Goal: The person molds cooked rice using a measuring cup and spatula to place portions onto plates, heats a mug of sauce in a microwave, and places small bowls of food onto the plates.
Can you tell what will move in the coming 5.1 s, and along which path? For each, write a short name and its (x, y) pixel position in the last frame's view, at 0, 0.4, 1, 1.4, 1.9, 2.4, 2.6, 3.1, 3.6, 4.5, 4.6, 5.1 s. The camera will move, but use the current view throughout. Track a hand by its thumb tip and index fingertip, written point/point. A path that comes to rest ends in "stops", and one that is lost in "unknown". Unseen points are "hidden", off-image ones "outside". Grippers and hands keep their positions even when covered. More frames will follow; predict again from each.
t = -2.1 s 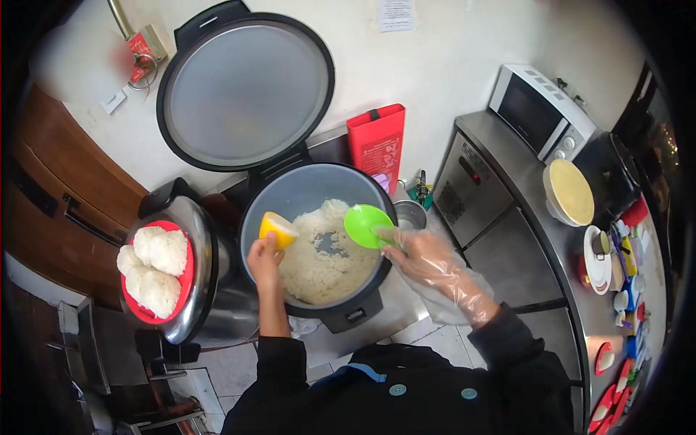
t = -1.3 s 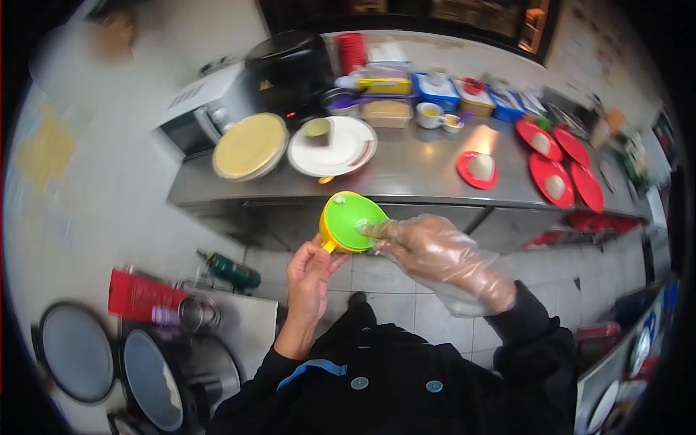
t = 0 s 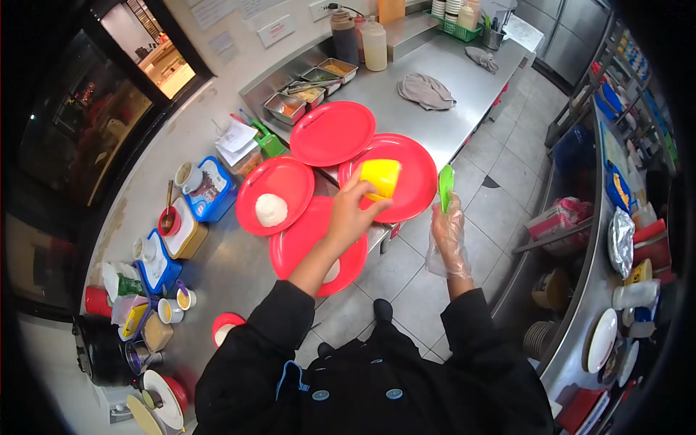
yellow measuring cup: (380, 177) (391, 149) (219, 403) outside hidden hidden outside outside outside hidden hidden hidden
green rice spatula: (446, 188) (447, 183) (218, 358) outside hidden hidden hidden hidden outside hidden hidden hidden
molded white rice portion: (329, 257) (397, 193) stops
left hand: (382, 198)/(373, 198) (389, 186)/(386, 178) (218, 420)/(223, 416) outside unknown
right hand: (438, 206)/(445, 192) (441, 198)/(449, 186) (246, 364)/(222, 342) outside outside outside outside outside outside unknown

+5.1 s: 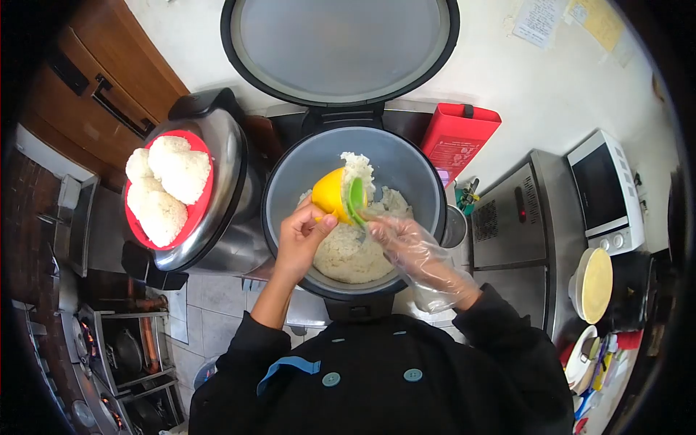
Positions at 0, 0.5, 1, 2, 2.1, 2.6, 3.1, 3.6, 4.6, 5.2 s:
yellow measuring cup: (333, 195) (331, 203) (334, 204) (448, 314) (479, 364) outside outside hidden hidden outside
green rice spatula: (357, 201) (355, 200) (359, 211) (460, 322) (498, 372) outside outside outside hidden outside
molded white rice portion: hidden hidden hidden (430, 313) (463, 353) outside outside outside outside outside
left hand: (333, 218)/(333, 225) (333, 238)/(326, 246) (344, 240)/(336, 243) (416, 318)/(408, 315) (456, 355)/(446, 350) outside outside unknown
right hand: (376, 226)/(366, 221) (369, 225)/(363, 214) (374, 227)/(369, 240) (456, 356)/(456, 331) (495, 404)/(498, 381) outside outside outside unknown

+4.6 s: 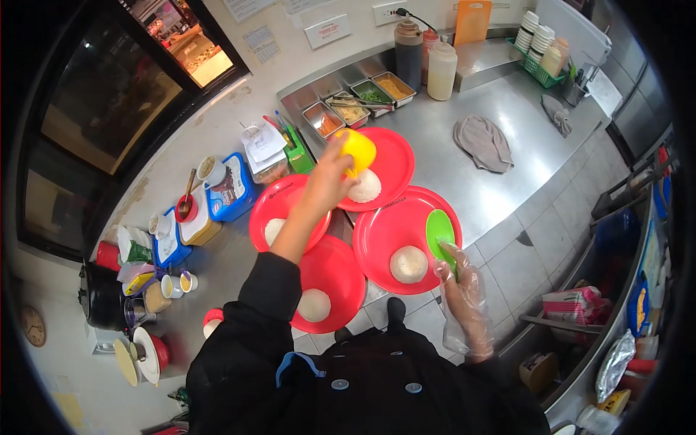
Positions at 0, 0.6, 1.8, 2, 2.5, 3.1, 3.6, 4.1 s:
yellow measuring cup: (356, 151) (220, 262) (205, 254) (218, 257) (216, 266) (238, 270) (277, 233) (197, 238)
green rice spatula: (442, 238) (331, 250) (207, 249) (207, 249) (226, 263) (220, 269) (293, 239) (312, 252)
molded white rice portion: (275, 231) (275, 231) (226, 244) (234, 248) (243, 256) (254, 265) (268, 247) (280, 232)
left hand: (355, 183)/(352, 171) (221, 272)/(219, 274) (213, 274)/(220, 277) (209, 269)/(217, 273) (213, 282)/(221, 287) (224, 280)/(231, 282) (276, 251)/(275, 240) (195, 247)/(198, 251)
right hand: (444, 263)/(446, 245) (353, 269)/(353, 246) (223, 273)/(228, 267) (220, 257)/(226, 251) (241, 280)/(239, 265) (237, 286)/(240, 274) (307, 265)/(307, 253) (324, 274)/(324, 256)

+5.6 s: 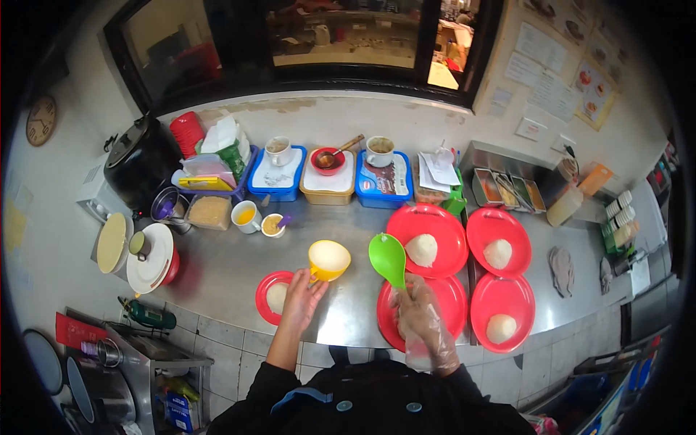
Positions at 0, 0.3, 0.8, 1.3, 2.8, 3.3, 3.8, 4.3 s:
yellow measuring cup: (328, 260) (251, 309) (172, 409) outside (98, 385) (99, 393) (69, 394) hidden
green rice spatula: (388, 261) (311, 295) (182, 407) (106, 413) hidden hidden hidden hidden
left hand: (306, 272)/(310, 272) (233, 336)/(246, 331) (171, 424)/(174, 416) outside (101, 391)/(100, 387) (96, 389)/(100, 394) unknown
right hand: (398, 289)/(397, 281) (332, 319)/(328, 308) (204, 416)/(203, 406) (119, 416)/(117, 410) (105, 385)/(106, 383) (102, 394)/(102, 393) (63, 375)/(62, 374) unknown

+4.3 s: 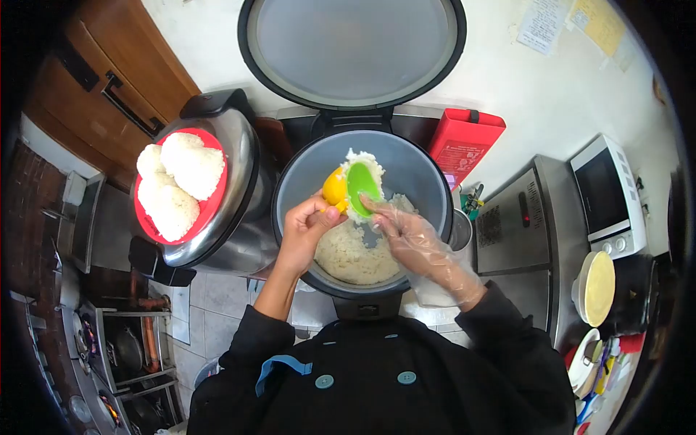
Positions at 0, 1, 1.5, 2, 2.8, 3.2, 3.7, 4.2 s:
yellow measuring cup: (340, 189) (339, 202) (355, 217) (352, 216) (347, 204) (356, 217) (321, 226) (209, 334)
green rice spatula: (364, 190) (370, 197) (390, 193) (376, 215) (370, 206) (376, 216) (458, 243) (458, 243)
left hand: (334, 207)/(338, 216) (323, 207)/(327, 215) (312, 208)/(312, 221) (329, 221)/(334, 231) (328, 219)/(334, 226) (335, 232)/(337, 240) (285, 239)/(293, 247) (193, 364)/(202, 354)
right hand: (377, 220)/(368, 196) (384, 227)/(378, 211) (416, 205)/(401, 204) (398, 237)/(389, 220) (389, 236)/(383, 214) (399, 243)/(391, 229) (466, 206)/(469, 199) outside

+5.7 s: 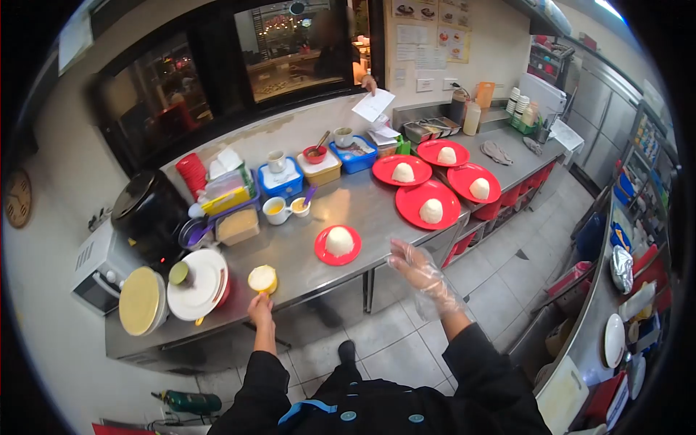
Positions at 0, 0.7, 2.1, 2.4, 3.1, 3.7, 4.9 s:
yellow measuring cup: (262, 279) (262, 265) stops
white paper order slip: (373, 105) (381, 98) hidden outside outside outside hidden
black-framed sliding window pane: (291, 49) (291, 49) (291, 49) (291, 49) (291, 49) (299, 38) (371, 51)
left hand: (261, 292)/(263, 291) (334, 149)/(327, 141) unknown
right hand: (391, 260)/(393, 242) (387, 114)/(386, 113) unknown

